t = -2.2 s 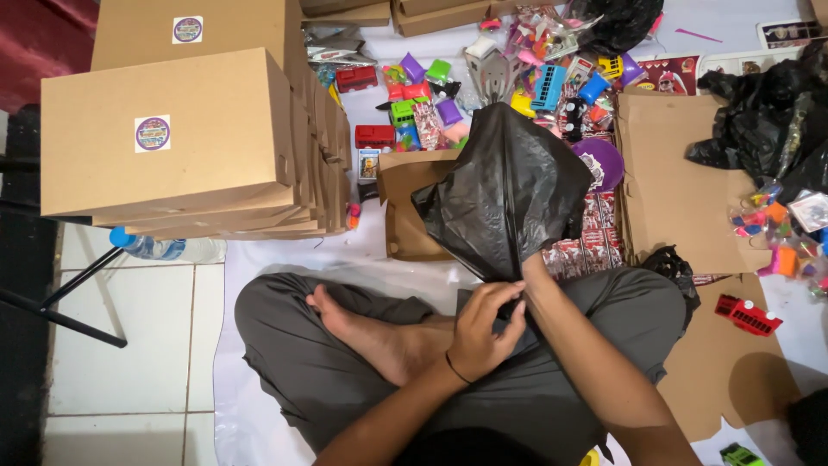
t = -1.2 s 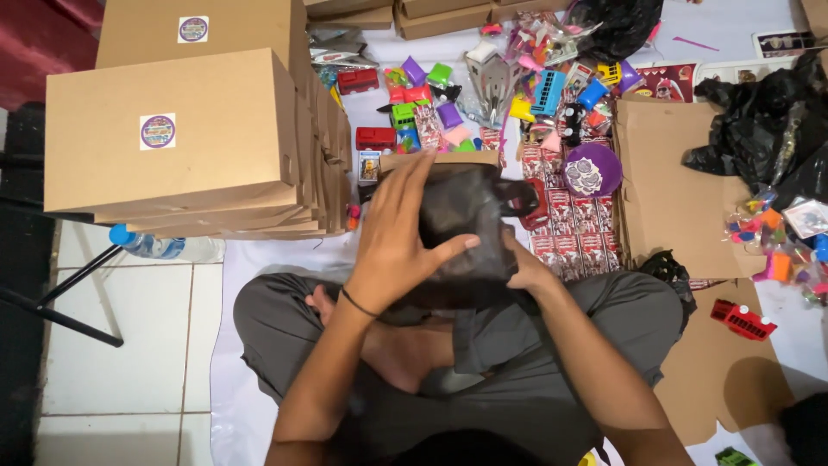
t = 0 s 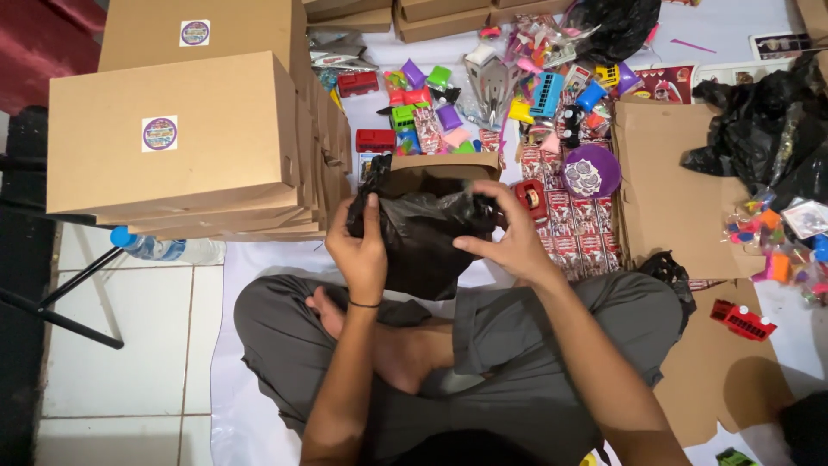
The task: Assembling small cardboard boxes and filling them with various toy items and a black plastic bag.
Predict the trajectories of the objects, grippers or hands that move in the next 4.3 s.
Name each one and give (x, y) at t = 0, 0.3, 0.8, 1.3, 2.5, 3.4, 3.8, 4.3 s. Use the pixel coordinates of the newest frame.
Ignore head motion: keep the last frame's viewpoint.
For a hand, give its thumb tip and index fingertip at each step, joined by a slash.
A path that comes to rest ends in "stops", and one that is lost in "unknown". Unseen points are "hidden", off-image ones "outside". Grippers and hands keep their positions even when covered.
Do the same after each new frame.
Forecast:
black plastic bag: (420, 236) (432, 242) (440, 254) (426, 247) (447, 240) (448, 185) (435, 173) (458, 170)
left hand: (371, 198)/(376, 204) (379, 201)/(384, 212) (382, 197)/(390, 215) (353, 189)/(364, 208) (398, 228)/(405, 203) (461, 246)/(440, 207) (424, 225)/(411, 221) (443, 232)/(440, 223)
right hand: (455, 244)/(471, 188) (482, 208)/(484, 226) (456, 227)/(457, 234) (487, 196)/(485, 190) (480, 276)/(484, 263) (460, 223)/(469, 222) (447, 234)/(449, 228) (453, 231)/(457, 222)

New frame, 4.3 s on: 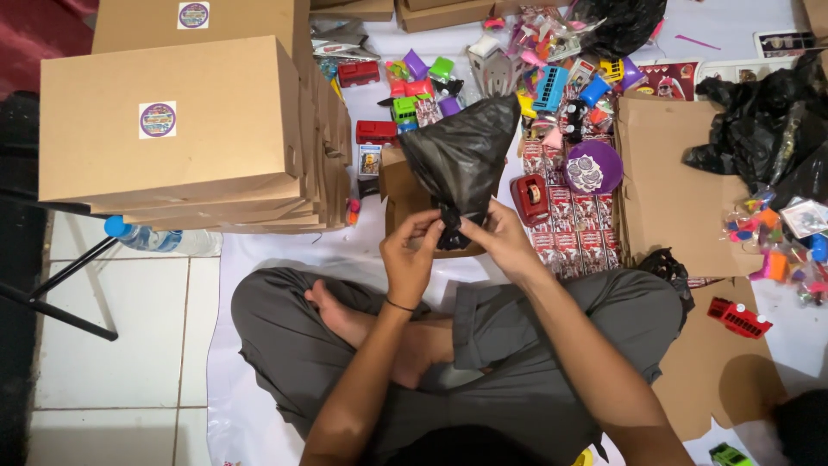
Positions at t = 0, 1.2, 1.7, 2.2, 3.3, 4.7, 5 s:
black plastic bag: (461, 162) (475, 185) (458, 207) (455, 218) (443, 198) (456, 218) (459, 221)
left hand: (444, 224)/(441, 215) (436, 236)/(443, 205) (427, 245)/(440, 222) (436, 231)/(428, 234) (430, 203)/(425, 202) (438, 216)/(444, 206) (448, 244)/(441, 215)
right hand: (453, 224)/(458, 214) (512, 182)/(500, 178) (485, 218)/(480, 206) (480, 233)/(480, 225) (485, 206)/(492, 201) (477, 190)/(468, 197) (476, 193)/(469, 202)

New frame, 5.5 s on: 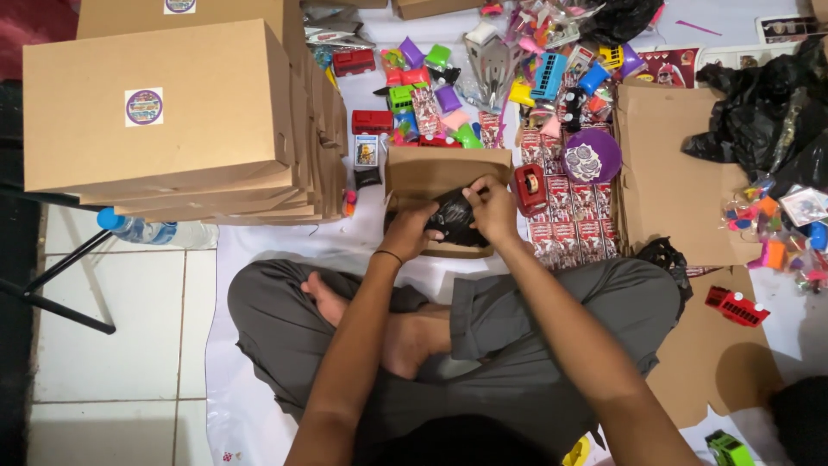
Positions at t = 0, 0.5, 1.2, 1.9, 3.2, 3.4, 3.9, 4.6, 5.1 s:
small cardboard box with sticker: (446, 201) (446, 201) (446, 201) (446, 201) (446, 201) (446, 201) (446, 201) (446, 201) (430, 196)
left hand: (443, 238)/(439, 210) (442, 232)/(435, 205) (440, 226)/(435, 201) (448, 242)/(451, 223) (455, 238)/(457, 198) (451, 232)/(453, 193) (454, 220)/(446, 182) (460, 225)/(455, 182) (458, 225)/(455, 184)
right hand: (467, 192)/(471, 193) (456, 222)/(462, 196) (455, 219)/(461, 207) (455, 217)/(460, 206) (459, 216)/(460, 198) (457, 213)/(455, 193) (497, 198)/(492, 190) (490, 220)/(486, 218) (521, 130)/(491, 155)

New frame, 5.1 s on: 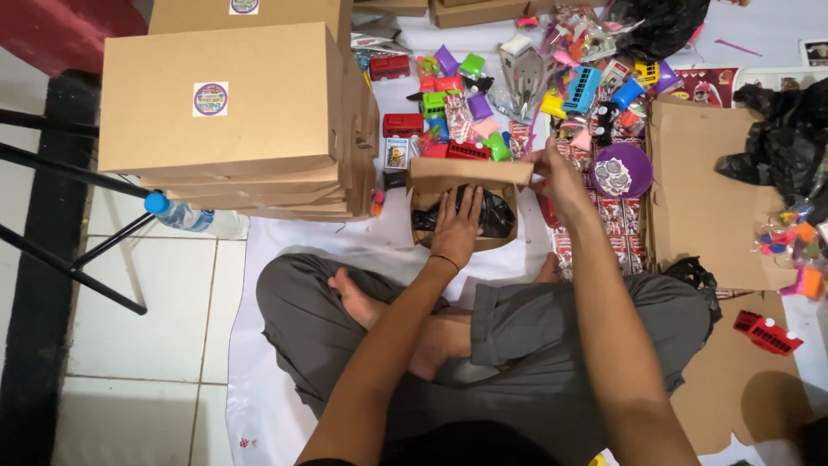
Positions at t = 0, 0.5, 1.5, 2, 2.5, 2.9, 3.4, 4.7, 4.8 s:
left hand: (481, 230)/(481, 189) (481, 228)/(475, 212) (484, 249)/(469, 238) (501, 244)/(483, 247) (514, 243)/(491, 234) (511, 246)/(488, 238) (501, 238)/(483, 242) (438, 231)/(438, 231) (440, 228)/(440, 227)
right hand: (553, 137)/(520, 161) (510, 195)/(519, 181) (509, 202)/(516, 191) (510, 202)/(516, 198) (510, 201)/(515, 202) (510, 198)/(513, 201) (505, 201)/(513, 196) (493, 215)/(477, 197) (487, 221)/(475, 196)

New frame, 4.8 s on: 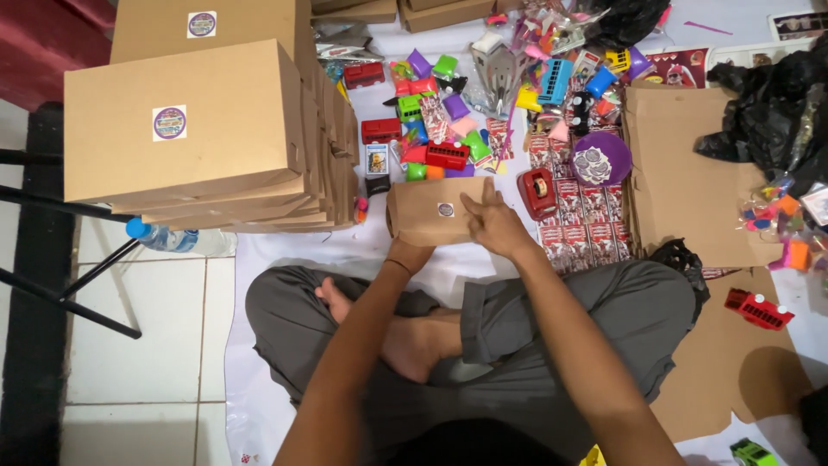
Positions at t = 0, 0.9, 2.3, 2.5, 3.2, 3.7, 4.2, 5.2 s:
small cardboard box with sticker: (442, 212) (441, 209) (437, 201) stops
left hand: (429, 232)/(429, 230) (426, 223)/(415, 216) (388, 197)/(393, 207) (403, 197)/(386, 201) (376, 189)/(380, 189) (380, 178)/(387, 198) (387, 179)/(384, 178) (396, 188)/(397, 191)
right hand: (472, 222)/(459, 198) (458, 218)/(458, 195) (454, 217)/(458, 192) (454, 217)/(456, 192) (454, 216)/(456, 190) (455, 216)/(457, 190) (454, 218)/(456, 191) (475, 212)/(457, 185)

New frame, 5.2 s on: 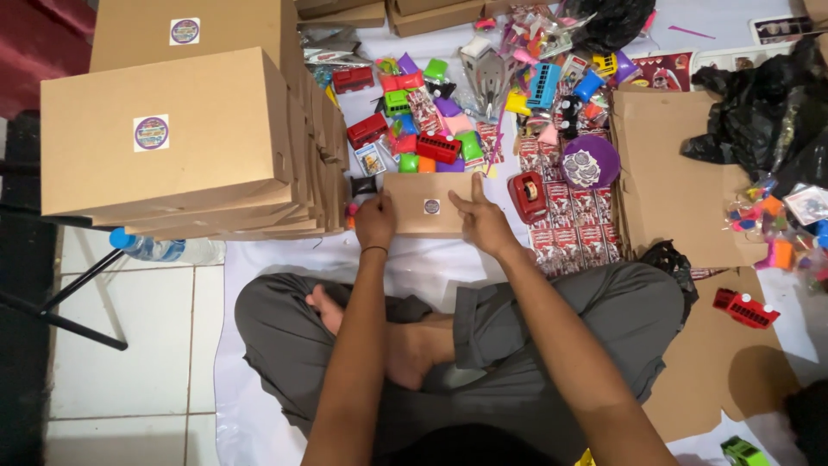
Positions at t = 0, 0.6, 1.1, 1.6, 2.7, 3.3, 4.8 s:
small cardboard box with sticker: (431, 205) (436, 205) (442, 199) (444, 190) (452, 202) (444, 192) (443, 192)
red tape dispenser: (528, 197) (528, 197) (528, 197) (528, 197) (528, 197) (528, 197) (519, 181)
left hand: (388, 194)/(389, 198) (390, 201)/(391, 199) (398, 197)/(397, 194) (395, 190)/(390, 189) (437, 217)/(444, 210) (432, 209)/(437, 197) (429, 210)/(436, 197)
right hand: (467, 218)/(449, 191) (475, 203)/(483, 198) (487, 196)/(489, 188) (491, 179)/(499, 167) (499, 172)/(495, 191) (554, 210)/(548, 208) (523, 187)/(527, 190)

